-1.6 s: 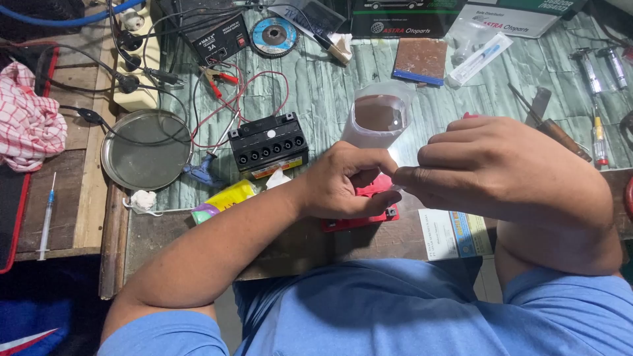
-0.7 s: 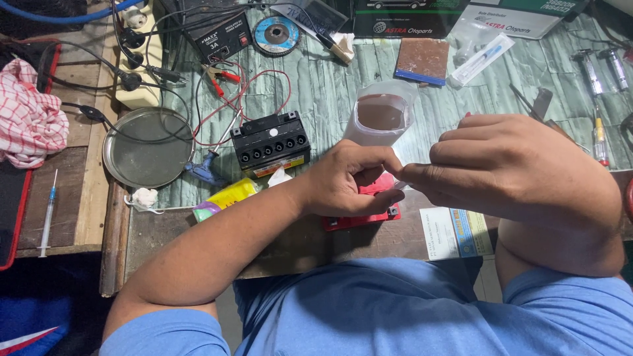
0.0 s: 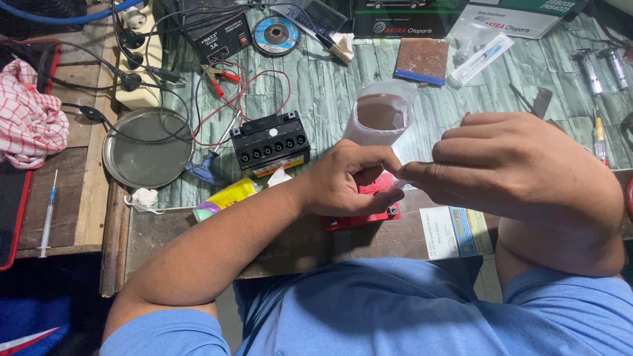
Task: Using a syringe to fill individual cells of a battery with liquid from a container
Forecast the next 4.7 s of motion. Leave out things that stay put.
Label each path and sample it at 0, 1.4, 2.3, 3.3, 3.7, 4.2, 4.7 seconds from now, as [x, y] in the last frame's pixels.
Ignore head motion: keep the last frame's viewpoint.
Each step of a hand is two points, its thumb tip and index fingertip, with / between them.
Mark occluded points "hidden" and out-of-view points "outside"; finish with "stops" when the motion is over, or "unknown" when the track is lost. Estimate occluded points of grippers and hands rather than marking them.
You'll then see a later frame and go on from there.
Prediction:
clear syringe with blue needle hub: [401, 183] [396, 184] [468, 109] [449, 93] [443, 92] [438, 88] [424, 81]
left hand: [401, 197]/[398, 183] [383, 180]/[381, 178] [383, 161]/[356, 178] [386, 165]/[361, 181] [385, 169]/[362, 183] stops
right hand: [424, 188]/[397, 167] [409, 185]/[408, 177] [485, 121]/[479, 104] [479, 94]/[469, 95] [458, 115]/[464, 103] [446, 90]/[460, 92] [439, 71]/[457, 77]

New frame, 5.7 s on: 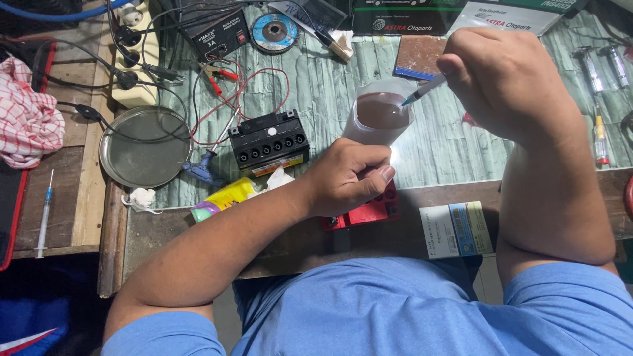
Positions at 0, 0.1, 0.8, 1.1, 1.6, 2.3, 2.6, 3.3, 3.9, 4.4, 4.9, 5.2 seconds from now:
clear syringe with blue needle hub: [431, 85] [431, 88] [443, 82] [446, 78] [445, 88] [446, 86] [444, 86] [442, 89] [474, 85] [417, 175] [379, 171] [379, 173]
left hand: [389, 172]/[361, 180] [389, 172]/[361, 180] [388, 171]/[361, 181] [387, 171]/[361, 181] [388, 171]/[362, 181] [387, 171]/[361, 180] [386, 171]/[361, 181] [387, 171]/[361, 181] [382, 166]/[361, 180] [372, 159]/[362, 175] stops
right hand: [445, 59]/[466, 74] [444, 58]/[466, 77] [465, 55]/[481, 74] [472, 51]/[491, 73] [484, 59]/[488, 90] [488, 63]/[488, 87] [485, 61]/[487, 85] [476, 68]/[483, 86] [527, 54]/[511, 84] [414, 151]/[452, 157] [380, 169]/[412, 171] [381, 174]/[411, 173]

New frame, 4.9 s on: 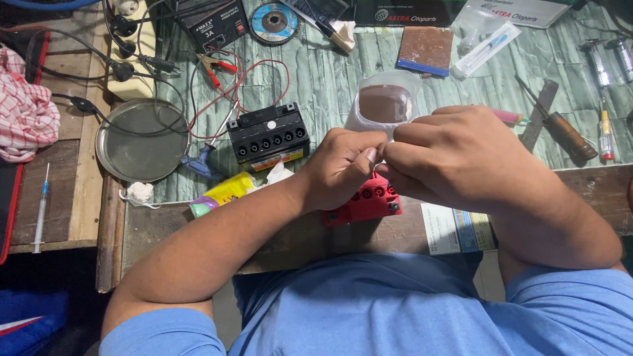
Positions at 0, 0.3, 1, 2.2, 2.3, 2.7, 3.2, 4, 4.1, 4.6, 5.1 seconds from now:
clear syringe with blue needle hub: [381, 166] [381, 168] [390, 183] [391, 180] [391, 180] hidden hidden [406, 178] [407, 179] [411, 180] [415, 180]
left hand: [376, 151]/[366, 172] [376, 152]/[366, 170] [378, 154]/[367, 171] [394, 200]/[412, 174] [397, 191]/[410, 179] [403, 184]/[410, 181] [401, 186]/[397, 186] [401, 185]/[400, 186] [400, 185]/[406, 183] [401, 186]/[398, 190] [401, 185]/[408, 183]
right hand: [382, 164]/[415, 166] [383, 169]/[415, 168] [405, 194]/[388, 184] [426, 186]/[396, 179] [423, 185]/[396, 182] [429, 170]/[414, 169] [440, 167]/[407, 165] [446, 167]/[425, 165] [449, 169]/[412, 161] [445, 176]/[406, 162] [444, 174]/[408, 160]

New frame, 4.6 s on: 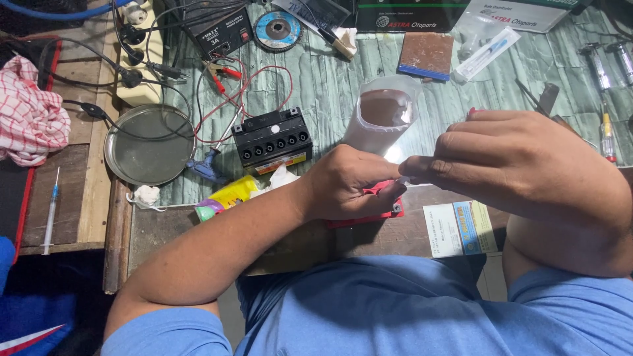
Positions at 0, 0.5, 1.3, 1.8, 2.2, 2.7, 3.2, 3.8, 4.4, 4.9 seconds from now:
clear syringe with blue needle hub: [409, 183] [413, 182] [394, 178] [395, 184] [488, 155] [478, 73] [454, 76] [445, 81] stops
left hand: [400, 188]/[397, 193] [400, 187]/[408, 185] [386, 172]/[375, 185] [370, 184]/[386, 182] [370, 163]/[364, 168] [380, 176]/[364, 182] [384, 177]/[370, 183] [383, 176]/[374, 184] stops
right hand: [443, 179]/[405, 165] [441, 176]/[406, 163] [403, 183]/[385, 166] [409, 190]/[388, 187] [538, 144]/[470, 129] [542, 52]/[486, 24] [510, 57]/[463, 33] [488, 60]/[458, 38] [482, 68]/[457, 41] [476, 73]/[460, 42]

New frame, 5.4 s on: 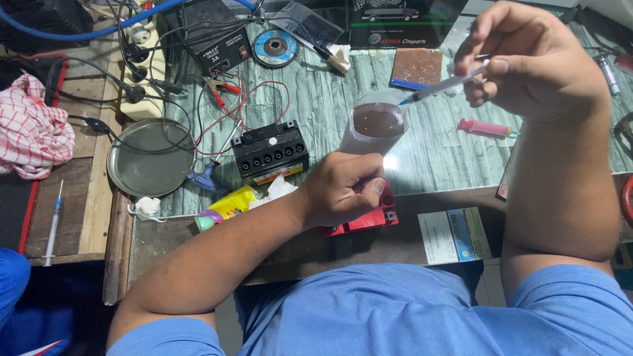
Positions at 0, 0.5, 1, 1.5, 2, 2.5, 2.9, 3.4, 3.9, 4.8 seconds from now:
clear syringe with blue needle hub: [445, 85] [430, 192] [409, 199] [406, 199] [385, 192] [389, 191] hidden hidden hidden [398, 184]
left hand: [374, 183]/[365, 190] [366, 176]/[364, 181] [371, 176]/[368, 182] [370, 177]/[367, 183] [375, 183]/[373, 181] [392, 196]/[387, 193] [397, 196]/[396, 186] stops
right hand: [490, 70]/[476, 42] [471, 190]/[444, 178] [435, 204]/[410, 195] [429, 203]/[406, 193] [404, 200]/[385, 193] [407, 199]/[403, 186] [420, 186]/[391, 188] [438, 178]/[403, 180] [440, 168]/[404, 176] [431, 180]/[404, 171]

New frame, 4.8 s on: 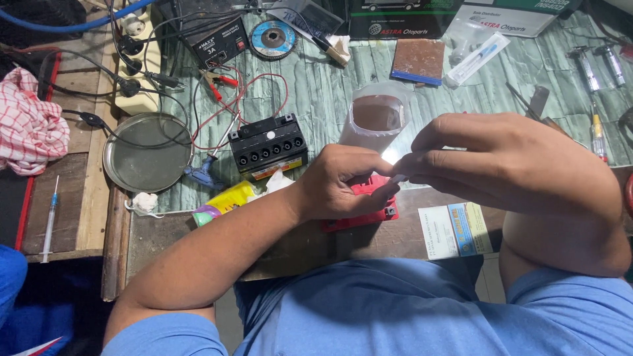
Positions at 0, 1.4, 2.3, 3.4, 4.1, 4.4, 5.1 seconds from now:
clear syringe with blue needle hub: [398, 179] [424, 167] [458, 70] [442, 78] [438, 84] [437, 86] [464, 93]
left hand: [396, 189]/[396, 180] [388, 189]/[355, 181] [388, 177]/[350, 184] [394, 182]/[357, 190] [395, 182]/[358, 191] [395, 182]/[358, 191] [376, 171]/[357, 189]
right hand: [431, 175]/[404, 165] [455, 146]/[433, 164] [520, 36]/[486, 30] [491, 57]/[485, 41] [481, 60]/[496, 43] [476, 62]/[503, 37] [513, 73]/[539, 42]

